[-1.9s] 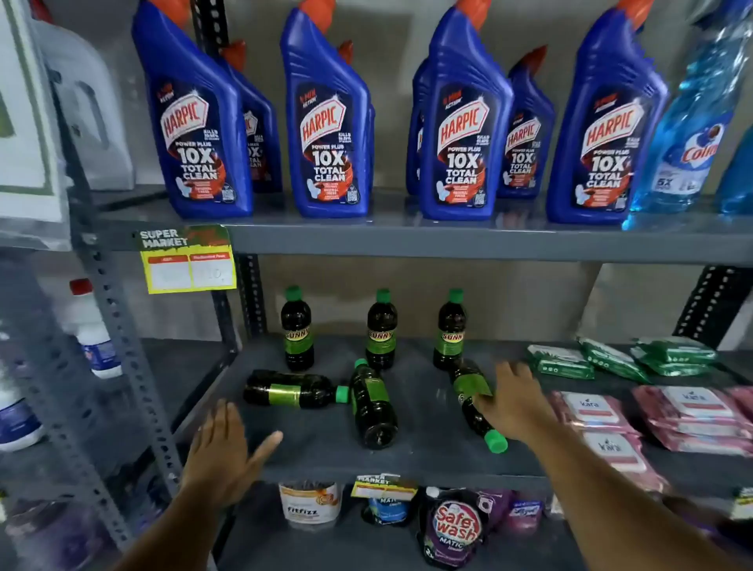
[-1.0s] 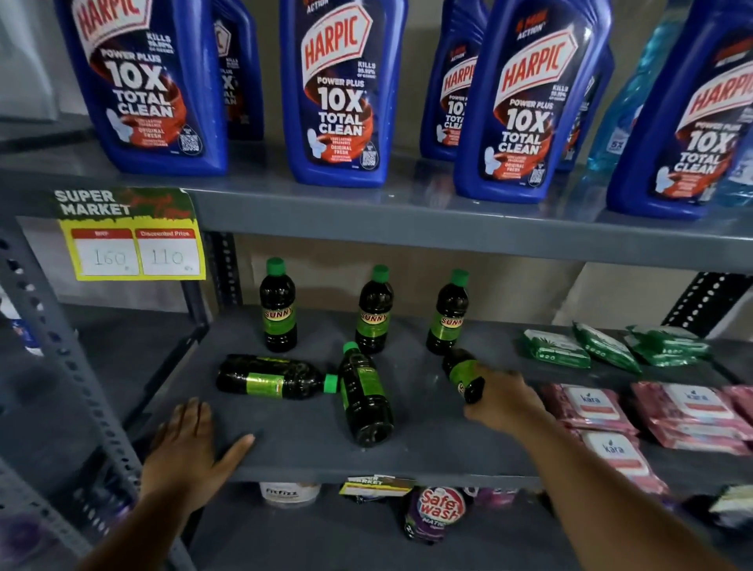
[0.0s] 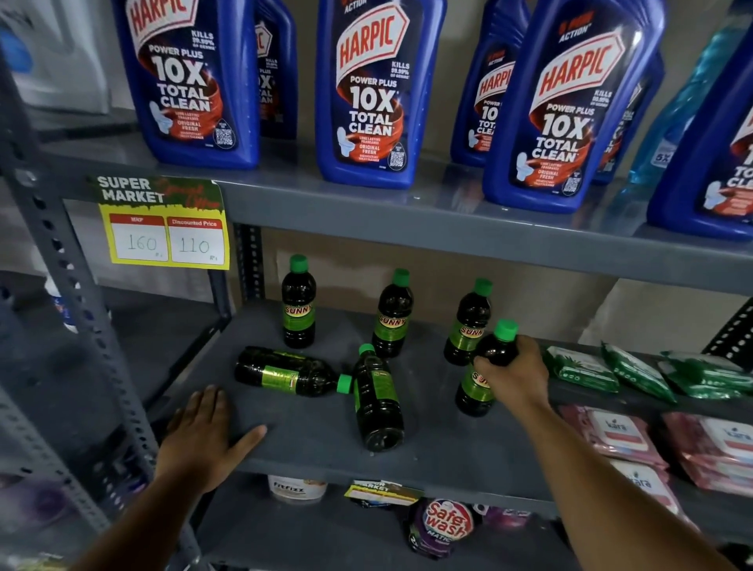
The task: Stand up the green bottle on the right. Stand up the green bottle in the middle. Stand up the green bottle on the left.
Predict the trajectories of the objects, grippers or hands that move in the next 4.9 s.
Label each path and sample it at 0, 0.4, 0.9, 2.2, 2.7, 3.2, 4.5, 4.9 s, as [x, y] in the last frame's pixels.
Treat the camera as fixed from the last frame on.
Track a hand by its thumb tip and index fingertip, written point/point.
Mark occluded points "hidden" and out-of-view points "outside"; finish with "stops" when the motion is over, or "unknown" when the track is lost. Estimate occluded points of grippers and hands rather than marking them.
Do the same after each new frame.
dark bottle with green cap and label: [376, 398] [376, 398] [376, 373] [396, 358] stops
dark bottle with green cap and label: [289, 373] [289, 373] [289, 373] [289, 373] [289, 373] [289, 373] [278, 348] [290, 347]
right hand: [475, 362]/[500, 347] [422, 375]/[450, 343] [352, 399]/[392, 377] [368, 399]/[407, 373] [369, 396]/[408, 373] [321, 420]/[335, 389] [263, 372]/[279, 328] [271, 381]/[289, 338]

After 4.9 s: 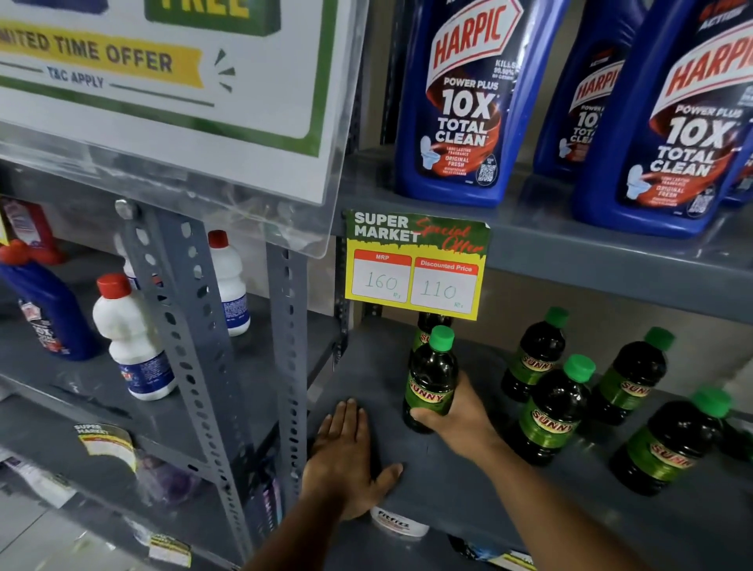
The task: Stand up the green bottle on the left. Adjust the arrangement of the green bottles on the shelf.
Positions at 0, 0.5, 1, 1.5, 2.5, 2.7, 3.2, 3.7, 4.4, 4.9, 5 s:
dark bottle with green cap and label: [671, 441] [671, 441] [671, 441] [656, 433] [695, 519] stops
dark bottle with green cap and label: [554, 411] [554, 411] [554, 411] [554, 411] [554, 411] [554, 411] [554, 411] [549, 404] [556, 466] [567, 468] [567, 468]
right hand: [413, 415]/[432, 371] [418, 424]/[449, 377] [633, 462]/[684, 465] [614, 462]/[654, 446] [639, 555]/[680, 530] [635, 553]/[678, 530] outside/[688, 547] [516, 438]/[552, 410] [524, 514]/[553, 471] [440, 510]/[458, 461] [425, 451]/[455, 401]

